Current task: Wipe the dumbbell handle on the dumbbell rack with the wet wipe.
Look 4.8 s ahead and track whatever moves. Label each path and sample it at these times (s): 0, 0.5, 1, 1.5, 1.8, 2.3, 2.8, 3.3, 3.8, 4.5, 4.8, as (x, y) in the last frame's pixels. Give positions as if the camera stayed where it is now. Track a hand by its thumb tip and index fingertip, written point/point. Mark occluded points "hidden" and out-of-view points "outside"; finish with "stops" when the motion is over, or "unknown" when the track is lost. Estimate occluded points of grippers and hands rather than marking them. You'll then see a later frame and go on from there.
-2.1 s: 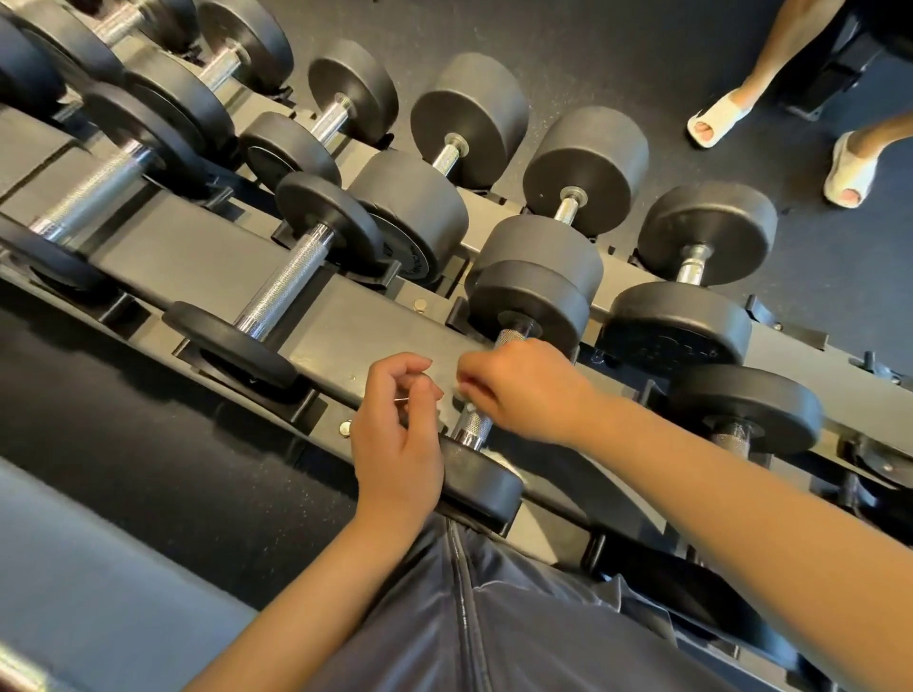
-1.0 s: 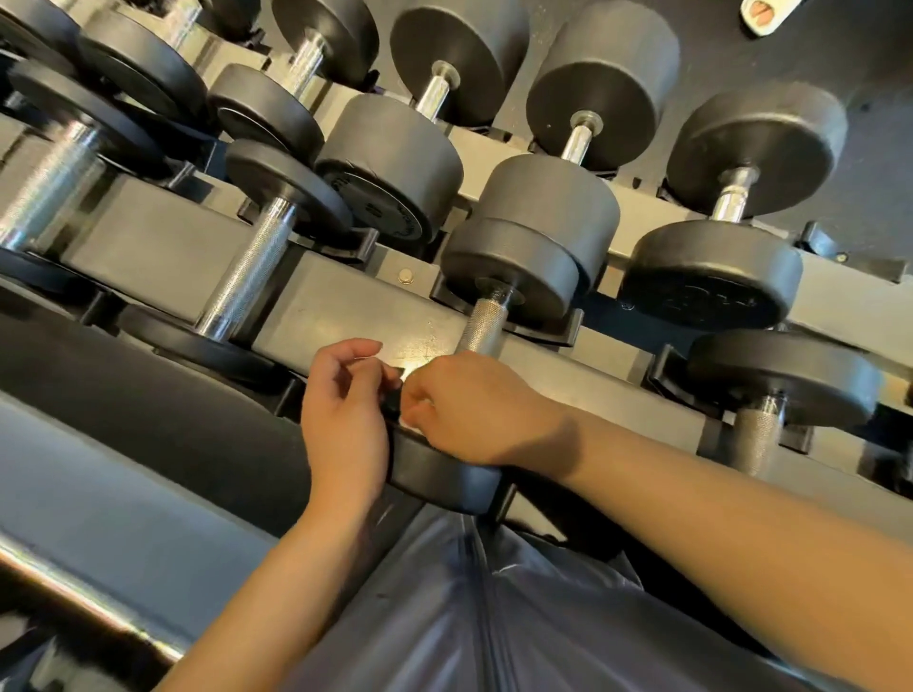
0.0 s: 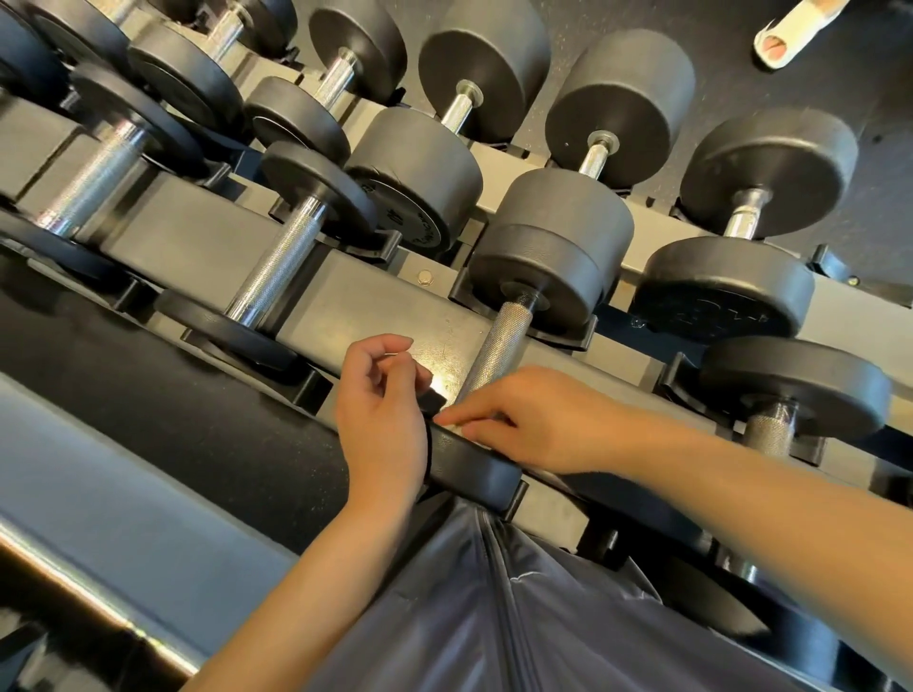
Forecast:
small crumpled white wet wipe: (478, 425) (450, 396) (462, 369) (472, 343) (478, 328) (479, 329) (451, 408) (523, 305) (521, 347) (515, 378) (536, 335)
left hand: (401, 356)/(413, 343) (389, 353)/(398, 339) (371, 368)/(385, 346) (376, 363)/(387, 344) (382, 362)/(390, 344) (379, 362)/(392, 346) (417, 357)/(435, 361) (473, 404)/(480, 375) (477, 391)/(467, 345) (472, 390)/(469, 345) (469, 392)/(470, 340)
right hand: (452, 421)/(420, 418) (426, 360)/(432, 349) (437, 403)/(448, 412) (496, 325)/(477, 302) (476, 333)/(473, 312) (497, 353)/(470, 320) (457, 424)/(443, 416) (525, 321)/(523, 321) (518, 373)/(515, 364) (507, 401)/(505, 385) (535, 343)/(531, 327)

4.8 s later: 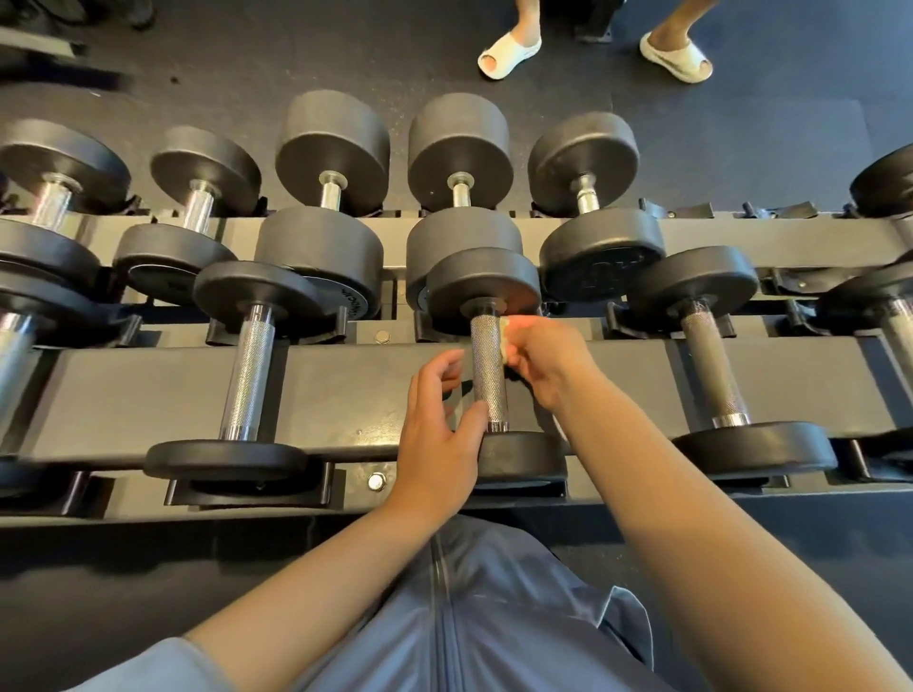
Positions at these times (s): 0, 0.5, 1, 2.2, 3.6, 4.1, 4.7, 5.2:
small crumpled white wet wipe: (504, 337) (511, 392) (488, 318) (500, 404) (233, 315) (227, 321) (277, 316) (256, 315)
left hand: (491, 396)/(474, 352) (487, 395)/(470, 351) (485, 394)/(468, 347) (473, 395)/(462, 357) (165, 370)/(174, 334) (168, 373)/(149, 335) (200, 379)/(190, 357) (176, 377)/(163, 353)
right hand: (507, 343)/(496, 332) (508, 418)/(506, 396) (497, 324)/(498, 327) (512, 417)/(519, 421) (252, 326)/(247, 307) (274, 335)/(255, 322) (292, 320)/(276, 321) (244, 349)/(225, 329)

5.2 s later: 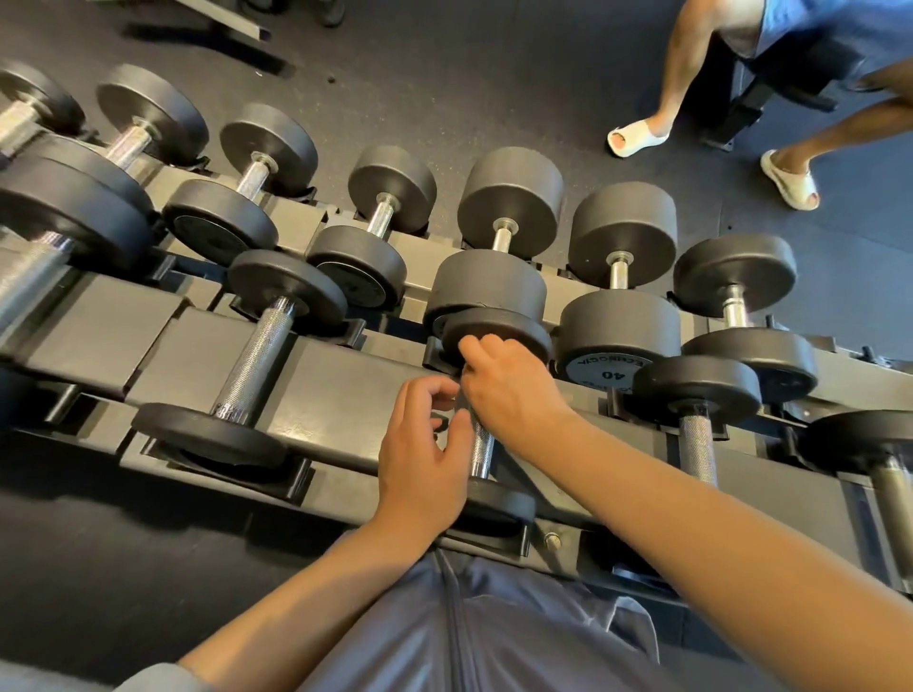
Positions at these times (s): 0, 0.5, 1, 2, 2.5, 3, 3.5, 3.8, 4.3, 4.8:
small crumpled white wet wipe: (494, 358) (477, 352) (504, 389) (469, 353) (466, 353) (464, 354) (461, 355) (466, 371) (473, 400) (481, 430)
left hand: (464, 411)/(462, 388) (459, 407)/(458, 384) (454, 406)/(455, 386) (437, 407)/(447, 389) (437, 407)/(443, 397) (431, 413)/(439, 409) (427, 415)/(436, 404) (429, 411)/(433, 402) (428, 406)/(439, 389) (430, 409)/(451, 397)
right hand: (479, 387)/(461, 363) (497, 387)/(485, 354) (512, 389)/(504, 383) (497, 366)/(502, 366) (469, 395)/(454, 376) (462, 475)/(460, 474) (482, 388)/(469, 378) (447, 455)/(443, 449) (456, 440)/(457, 440) (475, 412)/(454, 400)

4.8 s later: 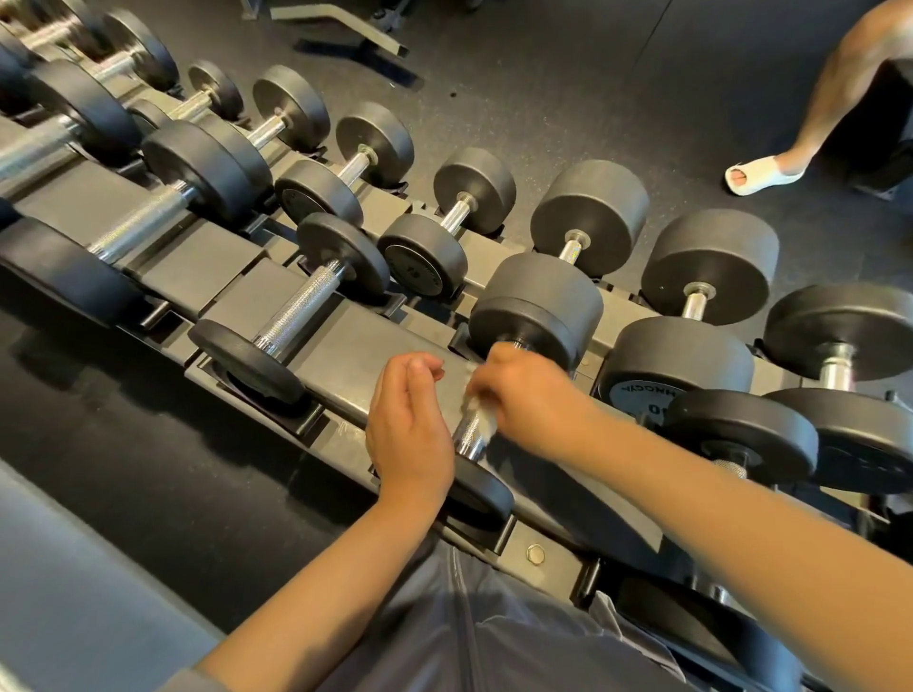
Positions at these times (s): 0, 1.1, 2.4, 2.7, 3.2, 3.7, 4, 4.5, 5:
small crumpled white wet wipe: (481, 415) hidden hidden (496, 343) (518, 344) (499, 340) (522, 351) (477, 428) (519, 350)
left hand: (417, 368)/(445, 366) (415, 365)/(424, 353) (431, 373)/(440, 365) (440, 372)/(445, 369) (445, 374)/(451, 370) (444, 377)/(454, 378) (443, 379)/(455, 380) (452, 381)/(463, 387) (431, 383)/(449, 400)
right hand: (478, 396)/(461, 380) (433, 422)/(433, 416) (469, 415)/(455, 405) (524, 402)/(511, 366) (538, 369)/(531, 361) (518, 351)/(513, 338) (528, 379)/(525, 364) (487, 454)/(486, 456) (529, 378)/(524, 369)

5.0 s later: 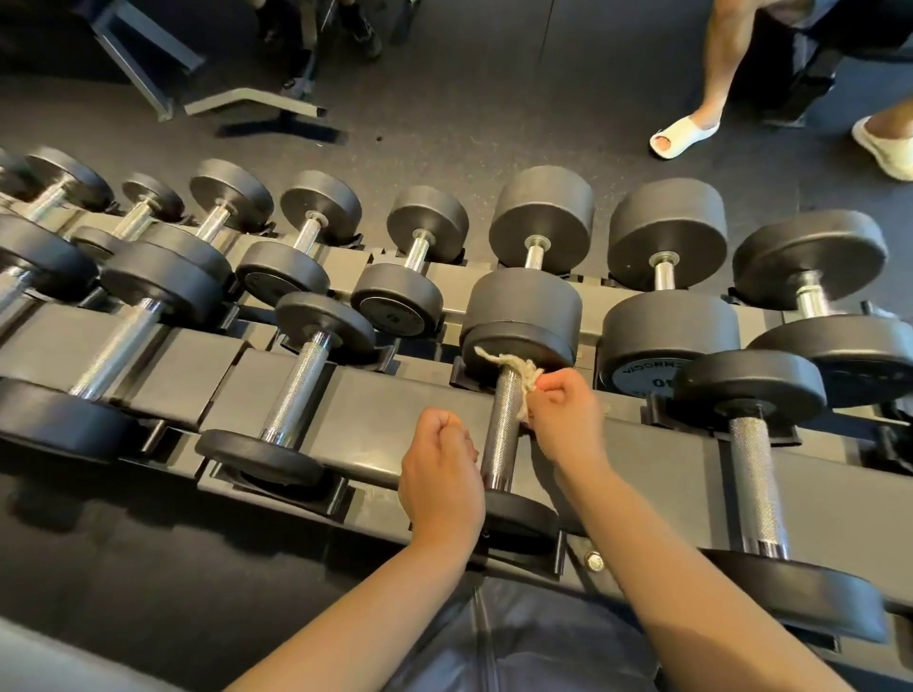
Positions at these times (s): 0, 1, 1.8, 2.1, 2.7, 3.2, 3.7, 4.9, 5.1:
small crumpled white wet wipe: (519, 370) (501, 479) (481, 415) (465, 424) (472, 421) (476, 419) (478, 393) (296, 336) (306, 331)
left hand: (447, 427)/(469, 440) (448, 423)/(468, 437) (448, 442)/(450, 414) (448, 439)/(448, 408) (434, 438)/(424, 405) (423, 436)/(411, 399) (430, 440)/(417, 397) (267, 410)/(276, 351) (263, 414)/(276, 358)
right hand: (537, 393)/(530, 386) (516, 488)/(512, 492) (468, 424)/(480, 408) (463, 430)/(460, 406) (457, 472)/(467, 471) (480, 420)/(463, 396) (485, 393)/(478, 381) (312, 333)/(314, 329) (326, 332)/(320, 329)

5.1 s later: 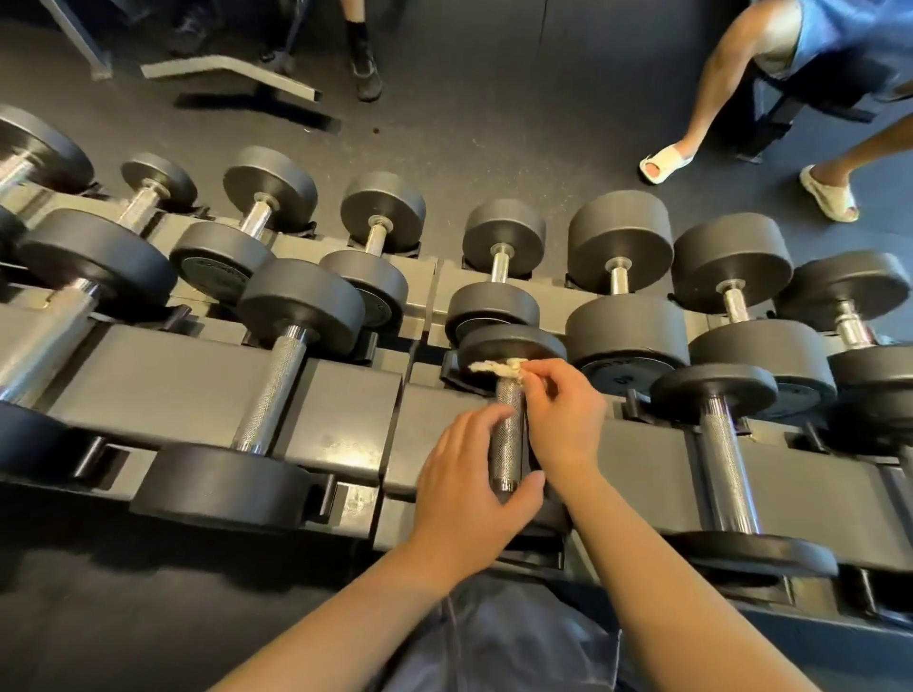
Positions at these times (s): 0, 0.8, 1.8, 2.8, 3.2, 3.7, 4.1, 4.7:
small crumpled white wet wipe: (502, 368) hidden hidden (533, 370) (514, 386) (489, 407) (493, 483) (516, 486)
left hand: (545, 475)/(517, 407) (542, 476)/(512, 439) (526, 468)/(504, 456) (514, 466)/(501, 457) (487, 439)/(489, 447) (468, 432)/(478, 431) (464, 435)/(466, 418) (463, 440)/(464, 419)
right hand: (531, 370)/(520, 367) (483, 390)/(472, 370) (485, 394)/(471, 371) (529, 387)/(527, 382) (492, 399)/(480, 386) (516, 401)/(505, 391) (516, 486)/(485, 487) (532, 490)/(527, 497)

